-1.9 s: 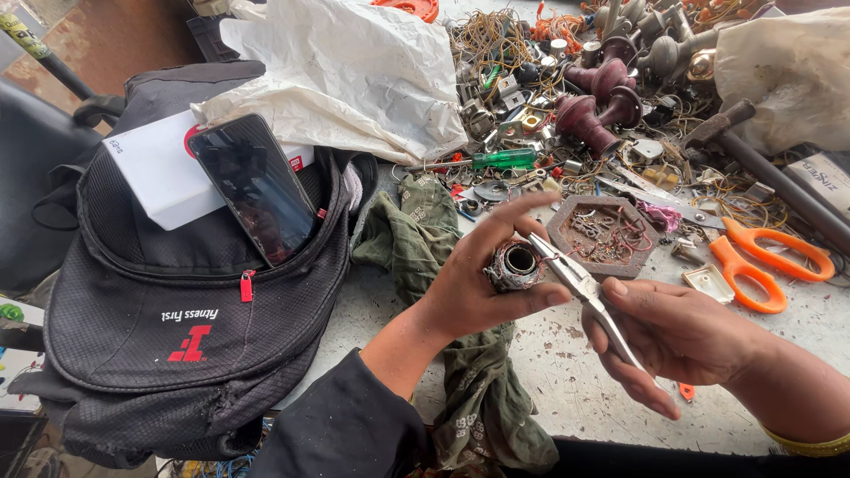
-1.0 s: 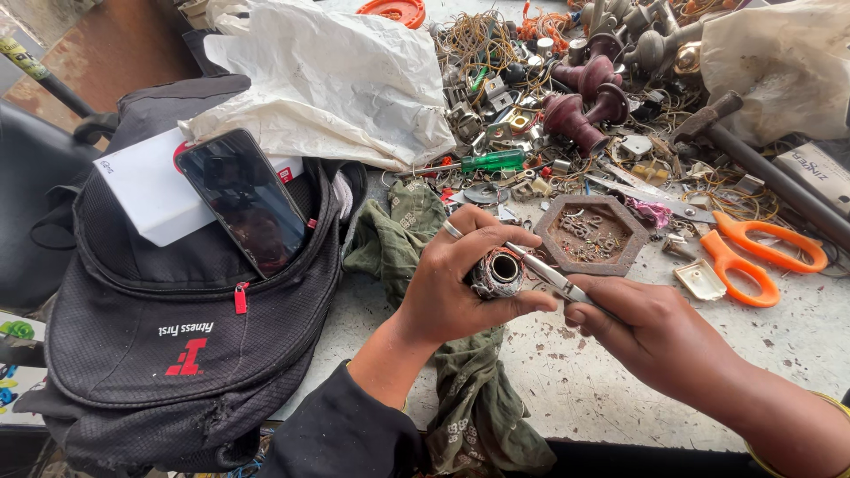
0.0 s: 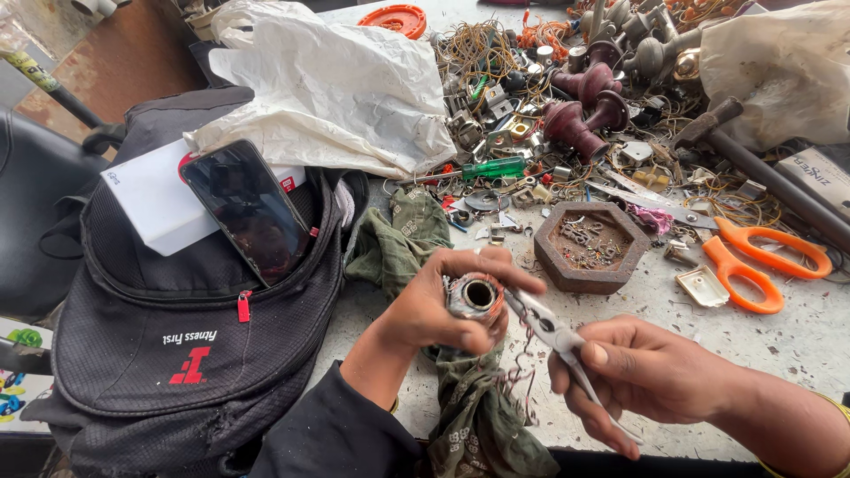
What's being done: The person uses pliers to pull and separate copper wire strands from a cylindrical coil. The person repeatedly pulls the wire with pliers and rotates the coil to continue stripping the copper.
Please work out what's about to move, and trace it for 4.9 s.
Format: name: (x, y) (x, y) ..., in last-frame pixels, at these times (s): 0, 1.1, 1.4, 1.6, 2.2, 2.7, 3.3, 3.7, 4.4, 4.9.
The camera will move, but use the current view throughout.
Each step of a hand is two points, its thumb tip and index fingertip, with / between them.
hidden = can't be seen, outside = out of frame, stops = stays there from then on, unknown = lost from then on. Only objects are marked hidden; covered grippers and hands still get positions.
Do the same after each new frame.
silver needle-nose pliers: (560, 340) (556, 293) (555, 296) (564, 292) (576, 295) (577, 282) (566, 278) (557, 303) (567, 306) (566, 266)
cylindrical copper wire coil: (475, 300) (494, 283) (501, 306) (506, 310) (511, 311) (512, 310) (498, 280) (490, 278) (493, 280) (481, 276)
left hand: (481, 358)/(532, 299) (505, 294)/(544, 250) (522, 313)/(574, 262) (517, 280)/(569, 254) (513, 264)/(570, 247) (502, 258)/(566, 235) (514, 270)/(536, 204) (515, 315)/(517, 212) (541, 284)/(536, 264) (537, 270)/(520, 243)
right hand: (597, 343)/(566, 389) (573, 317)/(554, 294) (575, 324)/(559, 295) (576, 330)/(569, 277) (587, 321)/(570, 268) (596, 300)/(586, 249) (587, 308)/(568, 263) (583, 313)/(556, 344) (594, 296)/(565, 335) (581, 290)/(574, 241)

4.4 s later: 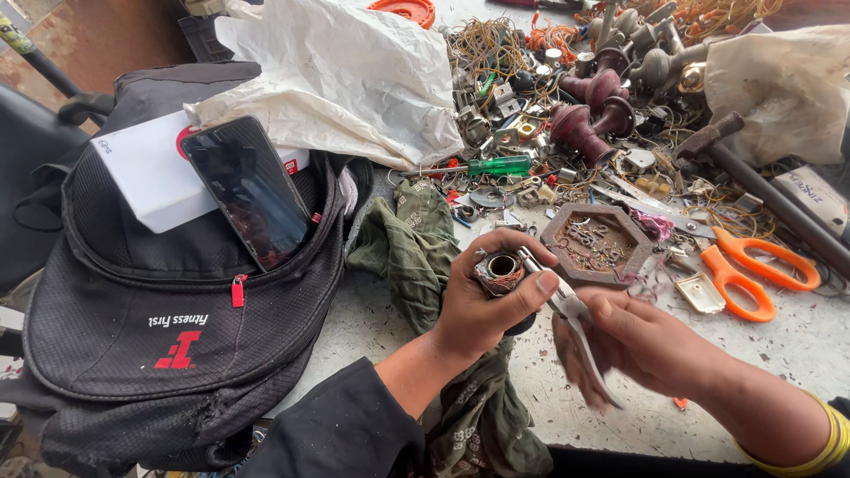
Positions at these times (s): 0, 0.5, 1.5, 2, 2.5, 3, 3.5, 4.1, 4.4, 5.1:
silver needle-nose pliers: (568, 304) (571, 264) (561, 273) (557, 301) (556, 277) (557, 277) (561, 276) (565, 306) (560, 309) (559, 295)
cylindrical copper wire coil: (501, 275) (490, 270) (489, 240) (489, 272) (485, 260) (473, 246) (483, 266) (481, 278) (491, 285) (508, 299)
left hand: (550, 281)/(544, 260) (547, 266)/(531, 239) (532, 257)/(493, 219) (485, 258)/(519, 244) (511, 246)/(512, 235) (449, 211)/(488, 213) (463, 211)/(506, 234) (462, 213)/(509, 249) (472, 236)/(520, 262) (497, 260)/(536, 279)
right hand: (597, 295)/(564, 333) (584, 289)/(582, 239) (571, 297)/(566, 312) (588, 298)/(568, 356) (579, 302)/(570, 271) (585, 331)/(563, 256) (597, 317)/(574, 252) (578, 354)/(571, 273) (562, 379)/(571, 268) (570, 333)/(568, 285)

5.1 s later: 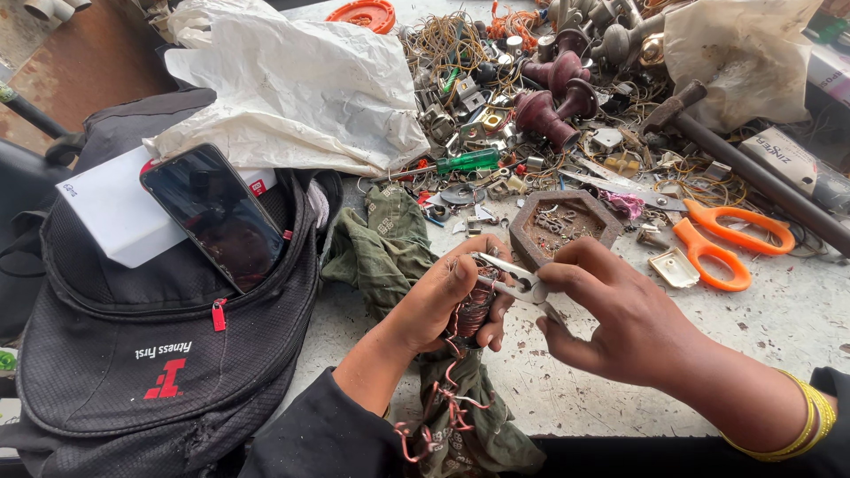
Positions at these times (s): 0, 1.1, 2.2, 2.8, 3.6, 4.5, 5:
silver needle-nose pliers: (531, 289) (524, 298) (513, 248) (542, 271) (560, 295) (451, 400) (528, 255)
cylindrical copper wire coil: (474, 300) (454, 275) (442, 249) (461, 283) (463, 305) (390, 219) (409, 233)
olive green patterned cloth: (449, 365) (449, 365) (449, 365) (449, 365) (449, 365) (418, 328) (396, 288)
left hand: (455, 263)/(505, 276) (496, 306)/(478, 252) (494, 264)/(445, 227) (499, 315)/(456, 265) (501, 334)/(477, 285) (380, 180)/(385, 182) (366, 191)/(396, 199)
right hand: (546, 326)/(539, 278) (546, 286)/(528, 333) (532, 277)/(523, 234) (559, 302)/(552, 270) (585, 298)/(577, 323) (498, 410)/(455, 381) (555, 283)/(538, 241)

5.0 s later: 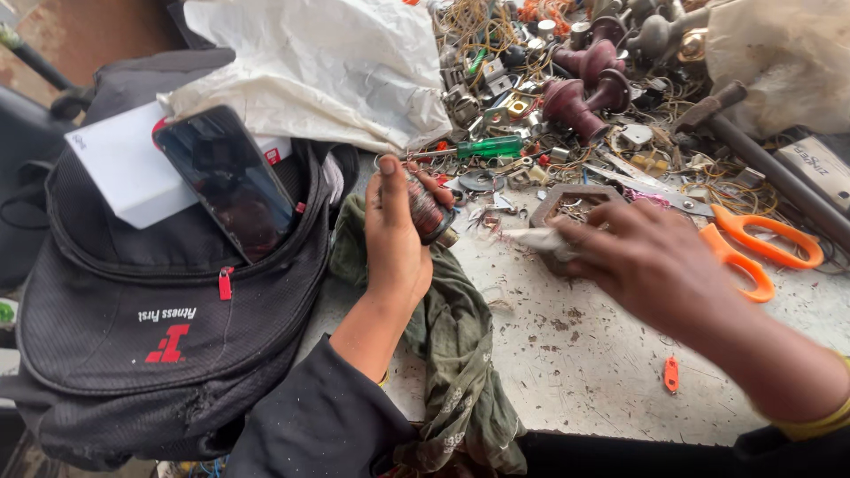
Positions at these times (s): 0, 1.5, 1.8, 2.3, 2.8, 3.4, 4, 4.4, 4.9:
silver needle-nose pliers: (545, 240) (574, 199) stops
cylindrical copper wire coil: (424, 210) (544, 309) (522, 321) (509, 313) (527, 296) (521, 284) (508, 264) (537, 276) (564, 300)
left hand: (383, 162)/(412, 174) (583, 344)/(565, 302) (563, 350)/(546, 302) (544, 348)/(544, 304) (564, 332)/(555, 293) (566, 337)/(529, 261) (539, 286)/(521, 245) (578, 306)/(559, 256) (601, 345)/(578, 272)
right hand: (569, 271)/(556, 227) (635, 216)/(634, 161) (675, 240)/(680, 188) (611, 217)/(575, 250) (627, 197)/(580, 164) (559, 288)/(556, 250) (649, 302)/(582, 219) (608, 310)/(563, 257) (585, 294)/(608, 281)

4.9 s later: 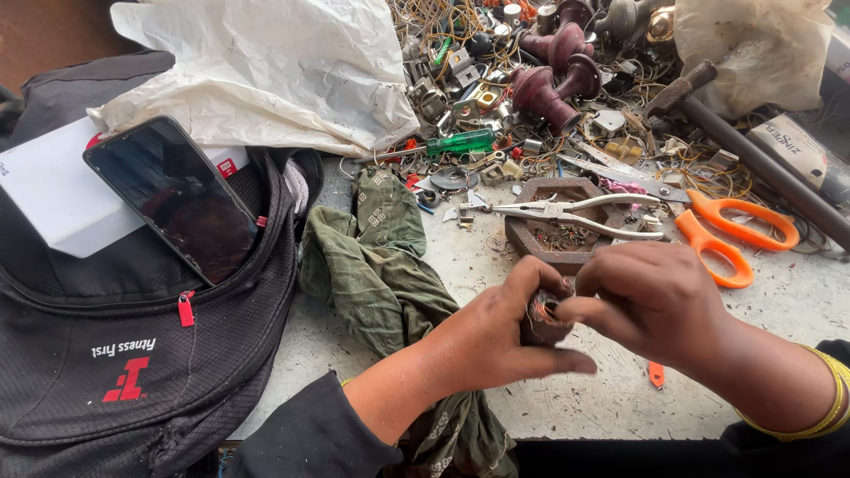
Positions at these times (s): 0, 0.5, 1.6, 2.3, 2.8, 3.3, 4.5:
silver needle-nose pliers: (555, 210) (555, 210) (555, 210) (555, 210) (549, 217) (558, 207) (555, 258)
cylindrical copper wire coil: (545, 319) (506, 297) (524, 299) (478, 260) (433, 225) (436, 221) (481, 261)
left hand: (584, 367)/(557, 288) (534, 286)/(526, 260) (514, 304)/(551, 228) (503, 278)/(498, 204) (471, 237)/(432, 191) (479, 239)/(439, 199) (504, 278)/(508, 233)
right hand: (566, 310)/(588, 296) (551, 300)/(538, 225) (574, 286)/(591, 282) (615, 233)/(568, 204) (608, 219)/(585, 201) (601, 217)/(582, 196) (561, 313)/(561, 249)

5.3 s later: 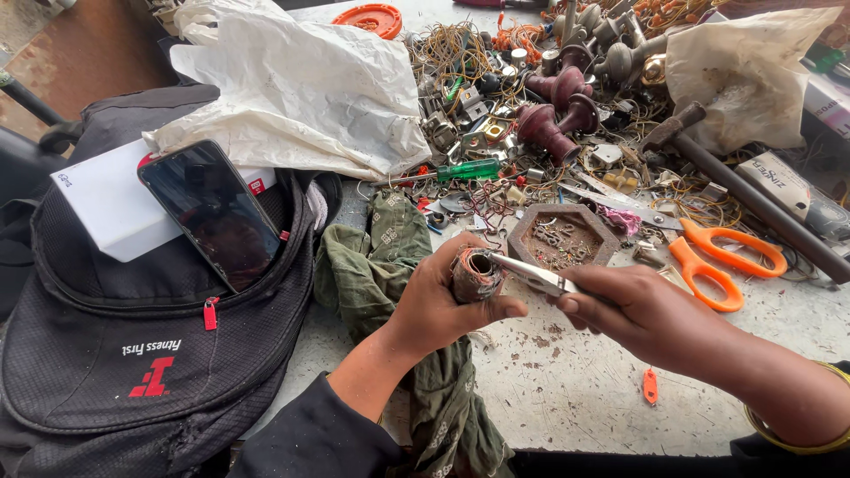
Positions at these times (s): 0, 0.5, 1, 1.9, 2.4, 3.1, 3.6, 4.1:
silver needle-nose pliers: (551, 281) (551, 300) (545, 270) (559, 228) (557, 270) (533, 264) (546, 262) (577, 283)
cylindrical copper wire coil: (475, 275) (475, 275) (480, 271) (482, 239) (474, 258) (466, 239) (479, 260) (497, 278)
left hand: (521, 315)/(502, 272) (520, 317)/(500, 272) (527, 301)/(499, 259) (491, 264)/(476, 211) (442, 250)/(472, 238) (464, 236)/(462, 212) (489, 293)/(493, 249) (518, 332)/(532, 273)
right hand: (564, 305)/(571, 309) (576, 310)/(547, 342) (546, 294)/(553, 246) (580, 259)/(581, 220) (581, 294)/(564, 251) (561, 301)/(532, 312) (572, 289)/(560, 243) (574, 308)/(577, 276)

